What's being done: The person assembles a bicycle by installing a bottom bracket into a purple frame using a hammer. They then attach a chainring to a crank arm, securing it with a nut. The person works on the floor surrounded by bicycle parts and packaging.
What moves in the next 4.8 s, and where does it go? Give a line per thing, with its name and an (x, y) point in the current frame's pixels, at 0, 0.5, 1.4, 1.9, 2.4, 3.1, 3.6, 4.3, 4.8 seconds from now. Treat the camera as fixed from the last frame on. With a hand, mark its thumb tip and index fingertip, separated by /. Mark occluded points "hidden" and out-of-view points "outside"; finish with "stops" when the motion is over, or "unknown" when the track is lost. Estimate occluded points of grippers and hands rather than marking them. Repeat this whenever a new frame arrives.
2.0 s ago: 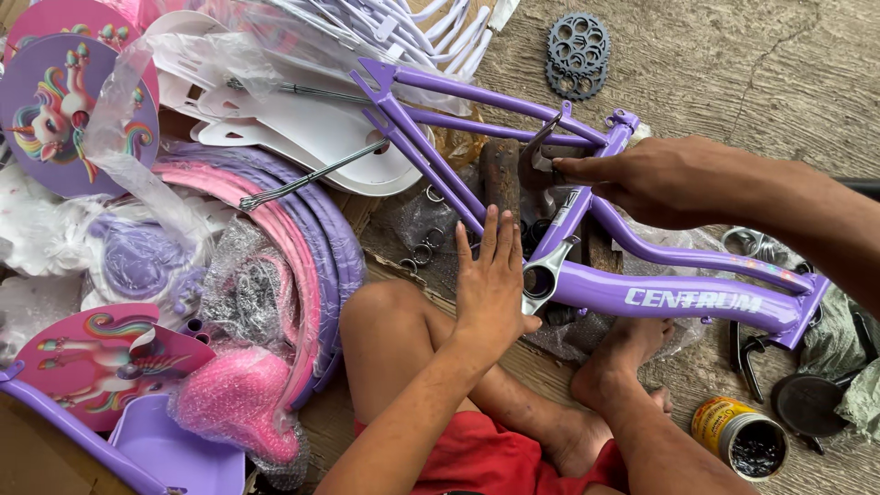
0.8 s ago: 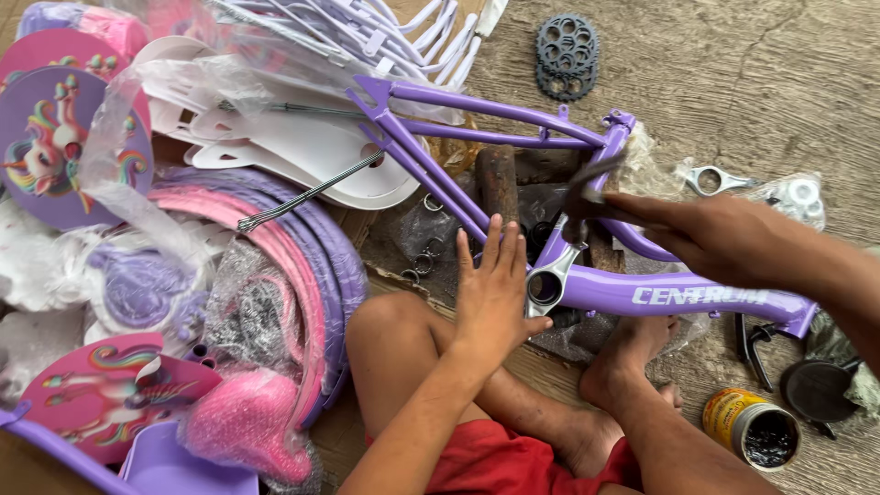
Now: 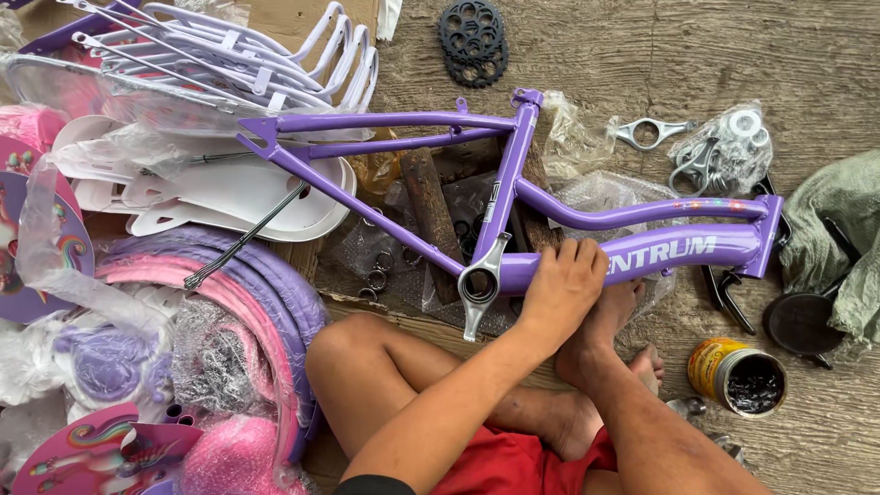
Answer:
purple CENTRUM bicycle frame: (509, 193) (515, 168) (478, 117) (493, 220) (488, 214) (478, 223) stops
left hand: (586, 279)/(592, 250) (617, 235)/(617, 216) (271, 241)/(275, 193) (421, 279)/(409, 255) (414, 267)/(405, 257) (522, 234)/(525, 223) (513, 234)/(507, 212) (521, 209)/(516, 211) (504, 303)/(496, 295)
right hand: (592, 278)/(601, 272) (589, 277)/(601, 263) (706, 251)/(753, 200) (599, 245)/(620, 242) (588, 240)/(607, 239) (592, 305)/(602, 272) (608, 315)/(611, 295) (583, 312)/(574, 295) (582, 310)/(581, 290)

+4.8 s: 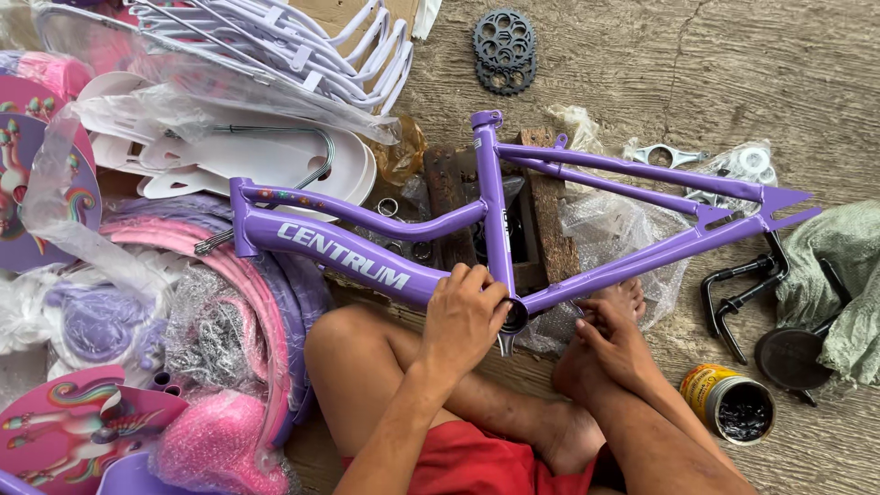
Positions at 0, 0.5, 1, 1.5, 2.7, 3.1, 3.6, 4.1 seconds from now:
purple CENTRUM bicycle frame: (495, 227) (495, 227) (495, 227) (495, 227) (498, 226) (502, 226) (473, 202) (417, 181)
black bottom bracket bearing cup: (510, 313) (516, 318) (517, 320) (515, 320) (513, 313) (516, 315) (501, 289) (456, 249)
left hand: (510, 306)/(503, 297) (525, 338)/(514, 284) (524, 342)/(511, 292) (524, 347)/(514, 294) (487, 343)/(463, 271) (385, 293)/(402, 254) (353, 252)/(351, 252) (320, 257)/(317, 246)
right hand: (580, 325)/(580, 306) (586, 320)/(581, 305) (588, 319)/(584, 305) (587, 320)/(582, 307) (579, 321)/(576, 277) (564, 308)/(577, 285) (569, 278)/(572, 248) (572, 316)/(575, 308)

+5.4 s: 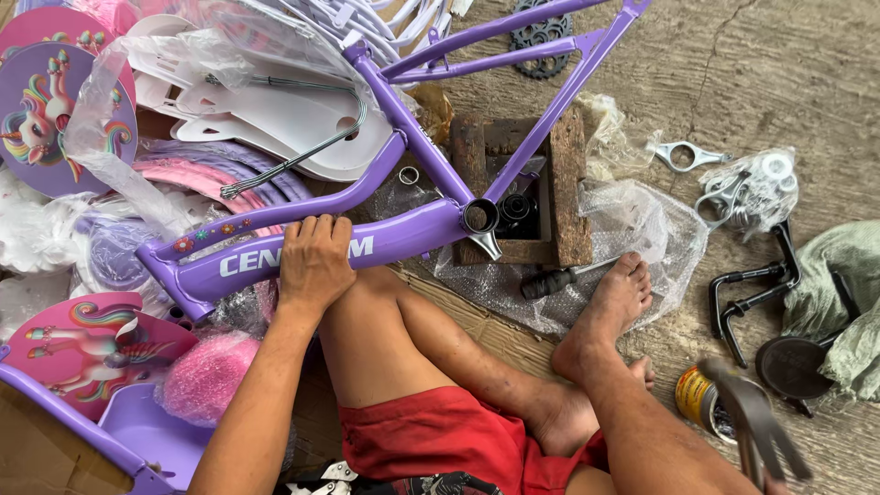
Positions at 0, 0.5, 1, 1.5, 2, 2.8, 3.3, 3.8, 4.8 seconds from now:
claw hammer with black grip: hidden (585, 269) (584, 248) (571, 246) (570, 215) (601, 243) (586, 231) (581, 229) (637, 222)
black bottom bracket bearing cup: (480, 216) (489, 202) (492, 203) (493, 204) (496, 205) (496, 206) (496, 207) (495, 208) (493, 200)
left hand: (340, 242)/(341, 235) (357, 254)/(357, 249) (360, 252)/(361, 245) stops

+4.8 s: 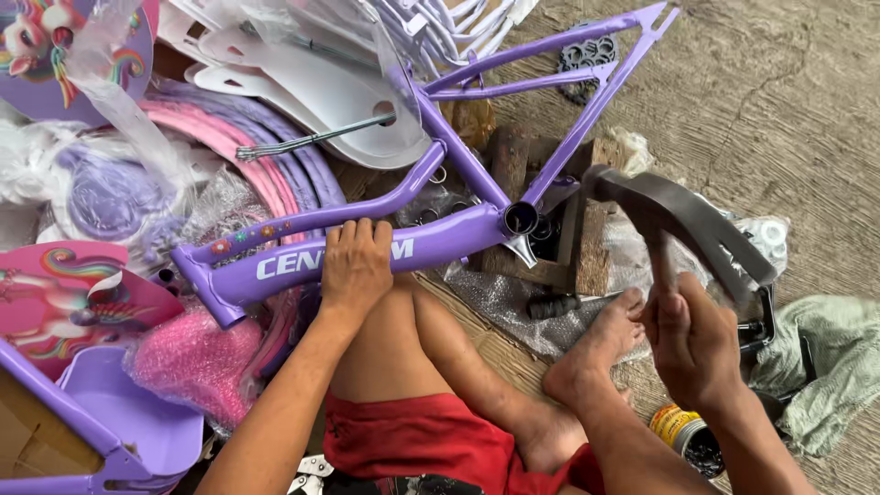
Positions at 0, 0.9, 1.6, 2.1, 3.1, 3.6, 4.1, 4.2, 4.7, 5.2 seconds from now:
claw hammer with black grip: (667, 268) (604, 265) (647, 260) (582, 273) (608, 258) (594, 266) (632, 281) (594, 267) (595, 213) (581, 230)
right hand: (661, 299)/(649, 315) (611, 288)/(616, 298) (641, 286)/(634, 302) (597, 299)/(600, 309) (611, 278)/(613, 295) (602, 288)/(604, 304) (621, 305)/(607, 278) (600, 297)/(596, 264) (622, 242)/(597, 210) (615, 253)/(580, 223)

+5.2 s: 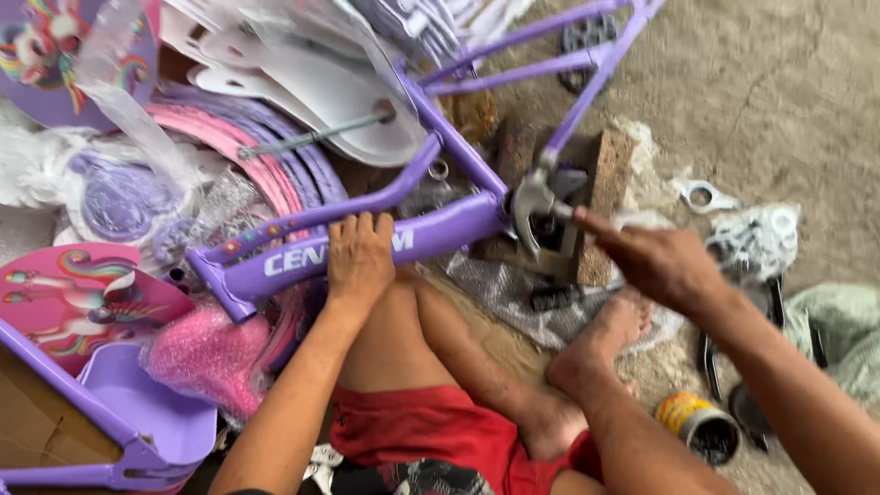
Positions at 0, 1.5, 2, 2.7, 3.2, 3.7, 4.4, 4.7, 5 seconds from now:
purple CENTRUM bicycle frame: (458, 151) (458, 153) (469, 162) (462, 150) (463, 149) (470, 156) (450, 100) (452, 108) (466, 111)
claw hammer with black grip: (580, 220) (692, 212) (632, 223) (604, 226) (719, 128) (661, 190) (650, 316) (633, 319) (616, 318)
black bottom bracket bearing cup: hidden (521, 206) (529, 219) (509, 206) (514, 208) (521, 216) (546, 92) (533, 108) (537, 165)
left hand: (378, 236)/(382, 227) (379, 242)/(383, 233) (387, 243)/(390, 237) (372, 230)/(380, 219) (374, 231)/(381, 222) (386, 237)/(390, 223) (352, 157)/(366, 116) (339, 173)/(357, 132) (333, 175)/(345, 153)
right hand: (616, 243)/(580, 214) (673, 274)/(684, 235) (633, 278)/(639, 228) (608, 239)/(628, 234) (682, 139)/(680, 160) (665, 184)/(687, 198) (634, 314)/(634, 322) (619, 323)/(622, 332) (607, 328)/(610, 332)

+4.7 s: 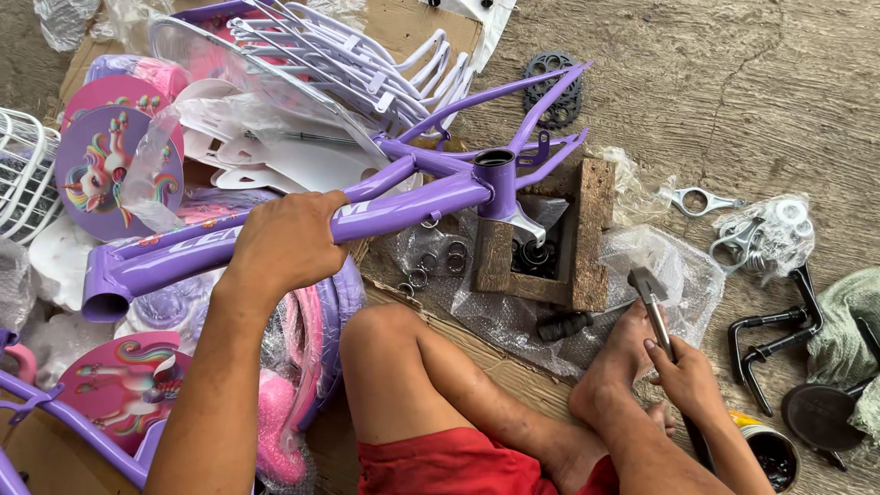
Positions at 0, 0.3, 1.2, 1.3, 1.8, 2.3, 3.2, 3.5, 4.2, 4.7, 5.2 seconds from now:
purple CENTRUM bicycle frame: (419, 172) (427, 175) (463, 249) (480, 223) (430, 206) (351, 143) (218, 268) (224, 265) stops
claw hammer with black grip: (663, 337) (645, 338) (644, 329) (647, 342) (637, 333) (637, 325) (642, 331) (641, 332) (652, 362) stops
black bottom bracket bearing cup: (494, 158) (504, 208) (514, 413) (531, 407) (506, 287) hidden hidden hidden hidden hidden hidden
black one-piece crank arm: (777, 345) (777, 345) (777, 345) (777, 345) (777, 345) (777, 345) (777, 345) (777, 345) (782, 353) (793, 380) (692, 391)
left hand: (329, 246)/(342, 207) (321, 249)/(329, 229) (199, 321)/(198, 323) (232, 318)/(235, 315) (298, 298)/(300, 277) (301, 275)/(294, 272) (208, 348)/(217, 351) (192, 344)/(152, 341) (446, 297)/(448, 282) (456, 304)/(457, 290) (543, 144)/(542, 130)
right hand: (646, 343)/(653, 352) (635, 349)/(640, 353) (628, 336)/(636, 334) (629, 336)/(638, 338) (629, 338)/(640, 347) (630, 334)/(638, 338) (637, 335)/(645, 337) (638, 344)/(650, 346) (739, 360)/(773, 349) (800, 346)/(797, 339) (694, 428)/(694, 414)

